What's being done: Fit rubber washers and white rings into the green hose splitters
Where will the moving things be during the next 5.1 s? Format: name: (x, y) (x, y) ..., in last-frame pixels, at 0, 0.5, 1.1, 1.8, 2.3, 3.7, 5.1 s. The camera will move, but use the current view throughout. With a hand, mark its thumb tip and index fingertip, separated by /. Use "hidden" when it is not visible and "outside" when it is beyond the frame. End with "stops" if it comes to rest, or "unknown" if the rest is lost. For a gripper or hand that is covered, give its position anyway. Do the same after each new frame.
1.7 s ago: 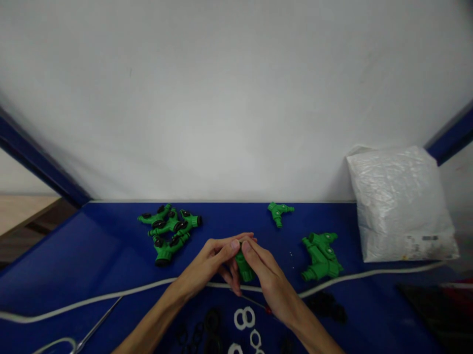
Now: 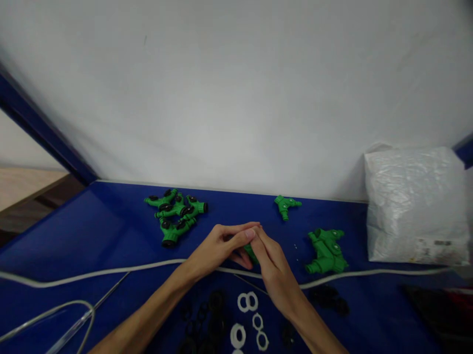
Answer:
green Y-shaped hose splitter: (251, 253) (254, 254) (254, 249) (254, 244) (255, 221) (242, 258) (248, 255)
small black rubber O-ring: hidden (248, 237) (250, 238) (252, 228) (238, 216) (246, 233) hidden
left hand: (255, 232)/(261, 226) (252, 240)/(262, 227) (248, 235)/(255, 262) (253, 236)/(257, 222) (244, 223)/(245, 215) (217, 266)/(215, 266) (251, 226)/(252, 244)
right hand: (251, 232)/(243, 251) (251, 234)/(248, 255) (255, 232)/(249, 253) (256, 225)/(242, 227) (277, 212)/(262, 209) (247, 232)/(238, 241) (249, 228)/(234, 233)

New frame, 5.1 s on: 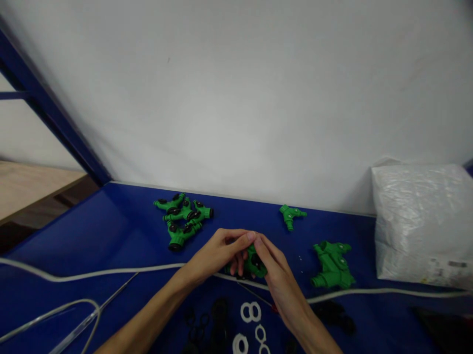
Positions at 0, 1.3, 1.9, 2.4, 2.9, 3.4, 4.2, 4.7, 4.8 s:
green Y-shaped hose splitter: (253, 264) (258, 255) (258, 256) (256, 256) (254, 254) (253, 255) (250, 236) (228, 219) (230, 222)
small black rubber O-ring: hidden (255, 240) (254, 242) (254, 242) (253, 244) (252, 246) (247, 218) hidden hidden
left hand: (257, 234)/(257, 252) (256, 237)/(266, 235) (256, 236)/(268, 239) (255, 235)/(267, 239) (254, 236)/(266, 241) (253, 238)/(266, 243) (259, 242)/(256, 244) (227, 210)/(234, 230) (230, 212)/(236, 231)
right hand: (255, 236)/(240, 240) (258, 238)/(245, 233) (259, 241)/(248, 234) (259, 242)/(249, 234) (257, 241)/(243, 237) (255, 241)/(242, 239) (259, 236)/(252, 224) outside/(187, 351) outside

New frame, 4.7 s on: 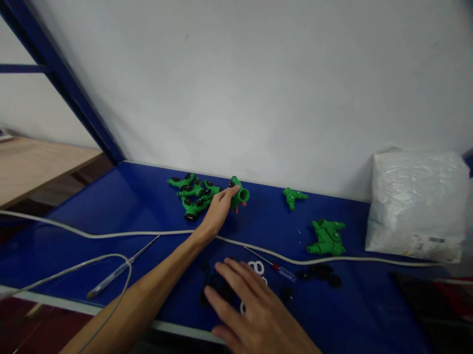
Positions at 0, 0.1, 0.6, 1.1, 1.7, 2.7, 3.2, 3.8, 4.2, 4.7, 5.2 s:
green Y-shaped hose splitter: (239, 194) (241, 196) (240, 196) (244, 203) (244, 210) (249, 209) (259, 204) (257, 207) (259, 207) (255, 202) (255, 201)
white ring washer: (259, 267) (259, 267) (259, 268) (259, 268) (252, 211) (249, 214) (258, 207) (257, 210) (259, 211) (254, 204) (255, 205)
left hand: (239, 185)/(244, 203) (241, 187)/(246, 204) (240, 187)/(247, 201) (246, 191)/(257, 205) (252, 195)/(250, 220) (248, 195)/(244, 210) (254, 201)/(255, 203) (255, 211)/(255, 209) (256, 214)/(254, 210) (256, 205)/(254, 203) (257, 204)/(254, 206)
right hand: (220, 323)/(210, 285) outside/(195, 300) (246, 288)/(235, 257) (264, 269)/(253, 266) (254, 207)/(253, 212) (252, 210)/(247, 199) (261, 206)/(259, 197) (259, 210)/(256, 202) (258, 211)/(256, 204) (257, 210)/(255, 197) (255, 213)/(255, 199)

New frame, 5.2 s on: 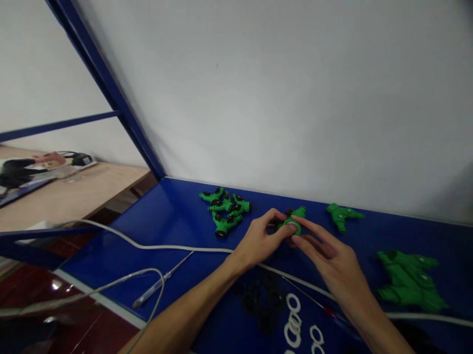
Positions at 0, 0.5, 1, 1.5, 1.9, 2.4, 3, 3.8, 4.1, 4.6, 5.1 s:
green Y-shaped hose splitter: (293, 222) (295, 224) (295, 225) (296, 222) (302, 222) (300, 224) (296, 223) (297, 226) (287, 231) (284, 243) (288, 239)
white ring washer: (293, 227) (292, 229) (292, 227) (298, 223) hidden hidden hidden hidden (291, 232) (290, 240) (289, 237)
left hand: (296, 226)/(292, 228) (294, 224)/(294, 230) (291, 224)/(294, 231) (290, 219)/(298, 224) (300, 230)/(297, 218) (298, 231)/(294, 218) (299, 234)/(297, 225) (297, 230)/(300, 237) (285, 222)/(299, 229) (292, 230)/(300, 224) (289, 234)/(297, 224)
right hand: (294, 238)/(292, 219) (295, 237)/(292, 219) (296, 236)/(291, 219) (303, 231)/(299, 214) (304, 231)/(299, 216) (301, 234)/(298, 218) (306, 231)/(302, 218) (305, 232)/(301, 229) (297, 237)/(293, 231) (296, 236)/(288, 233) (287, 244)/(285, 234)

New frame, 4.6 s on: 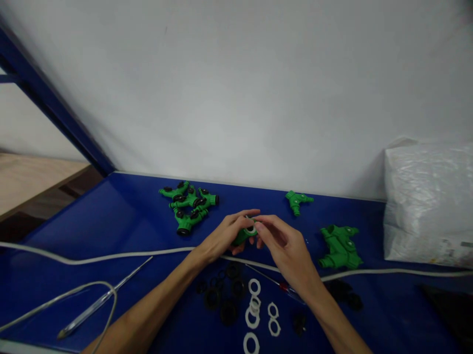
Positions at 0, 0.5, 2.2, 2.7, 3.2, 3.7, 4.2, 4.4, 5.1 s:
green Y-shaped hose splitter: (245, 233) (250, 228) (253, 227) (251, 228) (249, 229) (253, 225) (248, 226) (241, 213) (241, 221)
white ring washer: (251, 229) (251, 226) (249, 226) (247, 227) (246, 227) (252, 224) (251, 223) (242, 209) (244, 219)
black threaded adapter: hidden hidden hidden hidden hidden hidden hidden (242, 283) (257, 229)
left hand: (253, 220)/(261, 213) (250, 223)/(259, 212) (247, 232)/(258, 214) (249, 228)/(259, 209) (253, 224)/(263, 210) (248, 216)/(261, 209) (248, 206)/(258, 210) (243, 201)/(251, 203) (245, 207)/(253, 208)
right hand: (255, 224)/(249, 222) (248, 234)/(247, 223) unknown

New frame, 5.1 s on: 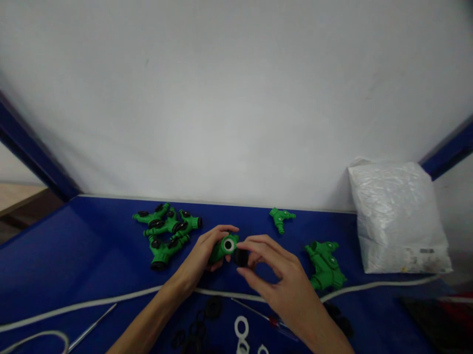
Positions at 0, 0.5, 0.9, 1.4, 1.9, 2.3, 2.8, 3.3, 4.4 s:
green Y-shaped hose splitter: (225, 248) (230, 257) (231, 258) (233, 258) (229, 260) (230, 264) (230, 262) (232, 260) (232, 259)
black threaded adapter: (241, 258) (234, 261) (236, 260) (237, 261) (232, 263) (235, 266) (235, 266) (232, 266) (233, 263)
left hand: (230, 232)/(238, 231) (236, 234)/(243, 240) (238, 237)/(245, 243) (238, 238)/(244, 244) (238, 240)/(245, 249) (240, 242)/(248, 250) (240, 240)/(246, 247) stops
right hand: (242, 271)/(233, 254) (238, 267)/(227, 253) (235, 271)/(231, 256) (233, 276)/(238, 256) (236, 274)/(224, 255) (230, 284)/(229, 256) (231, 279)/(228, 258) (230, 276)/(227, 256) (234, 274)/(228, 254)

